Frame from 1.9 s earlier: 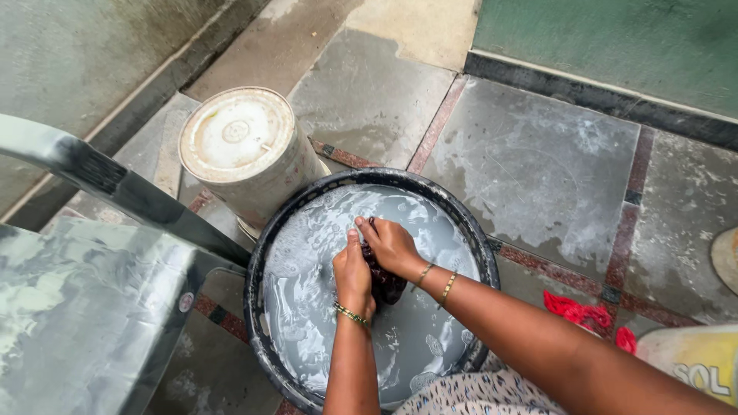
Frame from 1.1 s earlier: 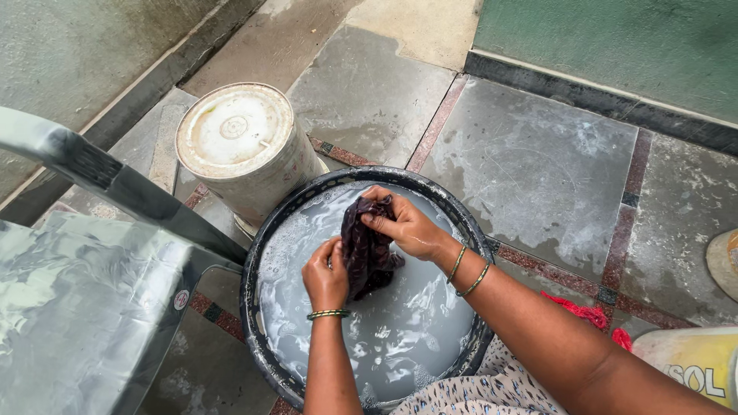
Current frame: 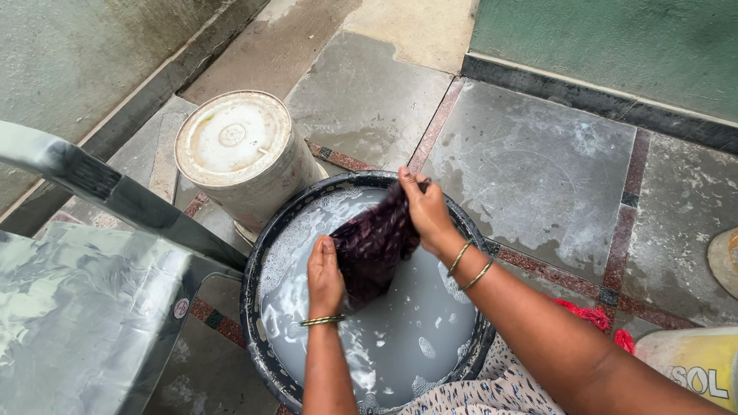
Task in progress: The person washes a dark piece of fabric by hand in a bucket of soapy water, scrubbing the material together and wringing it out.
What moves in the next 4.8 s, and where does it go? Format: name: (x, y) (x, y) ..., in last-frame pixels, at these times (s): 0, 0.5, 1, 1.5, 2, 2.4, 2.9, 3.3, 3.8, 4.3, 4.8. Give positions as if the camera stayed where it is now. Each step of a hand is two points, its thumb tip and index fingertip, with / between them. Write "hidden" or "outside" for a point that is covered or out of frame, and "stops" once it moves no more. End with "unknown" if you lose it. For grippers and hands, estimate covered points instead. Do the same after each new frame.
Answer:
dark maroon cloth with green border: (375, 246) (366, 256) (358, 278) (371, 280) (370, 264) (354, 277) (372, 288) (371, 285) (360, 286) (363, 279) (376, 253)
left hand: (326, 239)/(331, 235) (319, 243)/(344, 261) (318, 248)/(341, 267) (337, 248)/(337, 252) (343, 259)/(343, 256) (310, 244)/(326, 260) (322, 251)/(341, 263) (327, 250)/(339, 257) (314, 246)/(324, 259) (333, 256)/(325, 258) (305, 244)/(330, 256)
right hand: (400, 170)/(393, 187) (348, 243)/(355, 263) (343, 247)/(349, 264) (349, 262)/(347, 258) (364, 214)/(360, 225) (338, 277)/(352, 292) (348, 243)/(360, 265) (354, 245)/(363, 266) (350, 247)/(361, 257) (347, 247)/(349, 249) (337, 260)/(354, 285)

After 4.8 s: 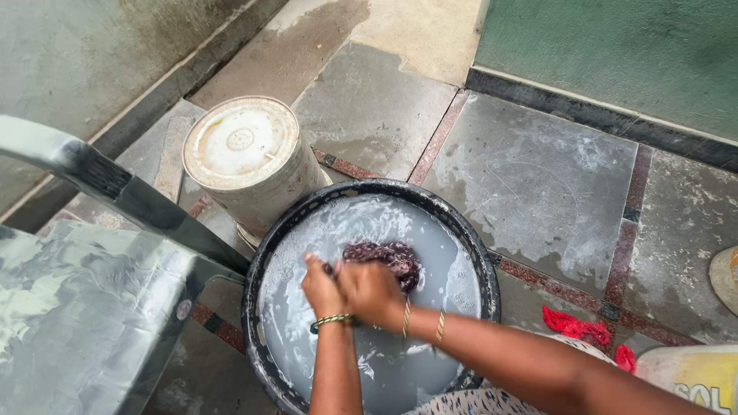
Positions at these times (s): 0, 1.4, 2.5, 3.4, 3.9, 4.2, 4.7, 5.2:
dark maroon cloth with green border: (378, 261) (386, 263) (386, 261) (389, 276) (383, 278) (387, 266) (392, 271) (409, 265)
left hand: (308, 250)/(333, 263) (354, 264)/(344, 262) (340, 264)/(340, 259) (351, 256)/(345, 252) (351, 257)/(344, 253) (349, 260)/(344, 260) (357, 257)/(352, 244) (356, 300)/(327, 273)
right hand: (340, 267)/(356, 292) (355, 292)/(333, 252) (382, 201)/(375, 206) (371, 229)/(374, 220) (363, 245)/(364, 238) (376, 218)/(377, 222) (356, 262)/(352, 229) (394, 298)/(380, 279)

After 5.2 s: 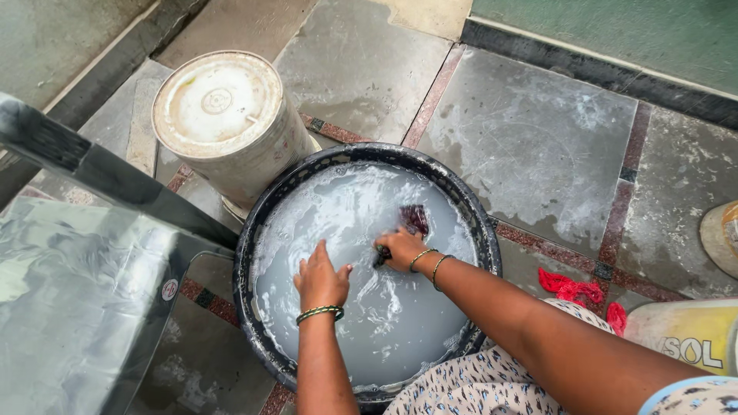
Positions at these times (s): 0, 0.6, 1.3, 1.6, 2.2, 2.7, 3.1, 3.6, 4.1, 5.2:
dark maroon cloth with green border: (404, 231) (359, 240) (334, 228) (364, 248) (370, 229) (359, 188) (380, 244) (363, 237) (362, 248) (390, 269)
left hand: (351, 267)/(319, 240) (344, 266)/(319, 236) (330, 275)/(312, 246) (331, 277)/(315, 248) (336, 272)/(320, 242) (336, 270)/(318, 239) (342, 266)/(322, 239) (334, 223)/(338, 209) (297, 218)/(320, 224) (313, 229)/(333, 235)
right hand: (388, 265)/(374, 245) (348, 220)/(339, 205) (325, 208)/(318, 198) (370, 253)/(363, 244) (370, 214)/(363, 210) (331, 140)/(337, 109) (384, 241)/(378, 224) (367, 218)/(349, 187) (367, 189)/(366, 208) (339, 244)/(345, 258)

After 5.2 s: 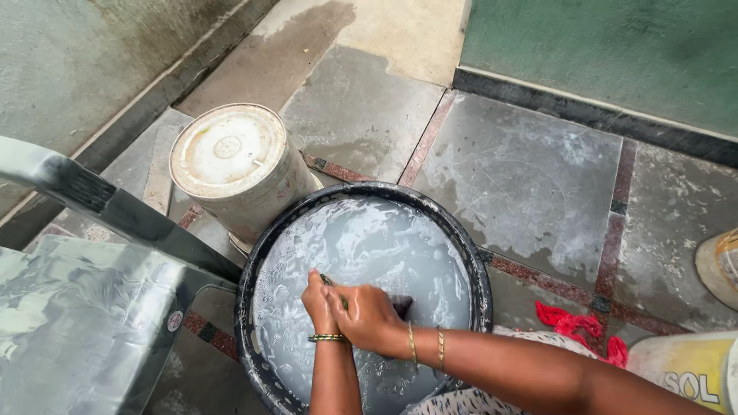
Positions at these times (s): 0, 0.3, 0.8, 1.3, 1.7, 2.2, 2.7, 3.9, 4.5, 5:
dark maroon cloth with green border: (386, 304) (382, 305) (374, 305) (379, 318) (380, 320) (378, 298) (393, 292) (352, 298) (365, 306) (376, 310)
left hand: (312, 266)/(331, 272) (348, 244)/(354, 259) (308, 257)/(325, 274) (317, 260)/(340, 274) (326, 259)/(340, 277) (370, 256)/(365, 264) (390, 285)/(380, 272) (317, 259)/(336, 279) (329, 262)/(349, 277) (330, 263)/(348, 277)
right hand: (335, 282)/(342, 295) (357, 226)/(367, 248) (361, 237)/(361, 250) (343, 263)/(348, 282) (344, 246)/(349, 264) (372, 222)/(368, 252) (396, 201)/(385, 230) (346, 260)/(350, 284) (351, 248)/(349, 259) (350, 240)/(356, 261)

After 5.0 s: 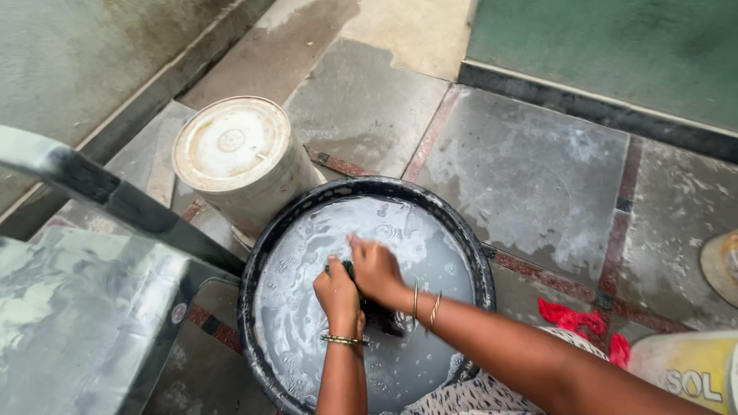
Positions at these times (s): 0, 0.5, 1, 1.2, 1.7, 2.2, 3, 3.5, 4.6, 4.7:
dark maroon cloth with green border: (376, 309) (378, 295) (370, 291) (372, 287) (366, 272) (373, 274) (375, 296) (371, 289) (355, 311) (362, 319)
left hand: (331, 261)/(348, 276) (336, 248)/(354, 275) (363, 256)/(339, 249) (378, 267)/(340, 241) (312, 253)/(336, 249) (308, 259)/(327, 280) (341, 249)/(351, 275) (353, 255)/(339, 252) (289, 269)/(313, 281) (302, 264)/(325, 277)
right hand: (352, 239)/(357, 259) (359, 221)/(363, 243) (344, 245)/(342, 247) (354, 230)/(348, 228) (370, 206)/(374, 221) (334, 277)/(341, 290) (352, 232)/(362, 252) (354, 236)/(353, 243) (333, 287)/(346, 308) (335, 274)/(346, 295)

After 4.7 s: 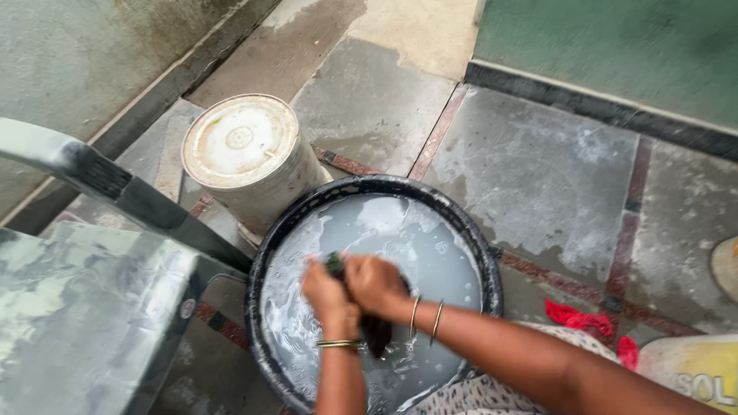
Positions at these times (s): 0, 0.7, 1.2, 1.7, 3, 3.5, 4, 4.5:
dark maroon cloth with green border: (369, 314) (365, 281) (380, 285) (371, 295) (373, 291) (379, 296) (378, 286) (372, 286)
left hand: (309, 260)/(332, 272) (321, 250)/(324, 256) (359, 271)/(347, 255) (346, 255)/(344, 252) (350, 263)/(340, 246) (351, 260)/(352, 250) (345, 260)/(335, 249) (348, 272)/(338, 265)
right hand: (341, 269)/(353, 290) (362, 241)/(373, 224) (359, 258)/(356, 250) (362, 272)/(353, 234) (358, 261)/(353, 245) (362, 274)/(349, 231) (358, 275)/(351, 252) (355, 275)/(350, 258)

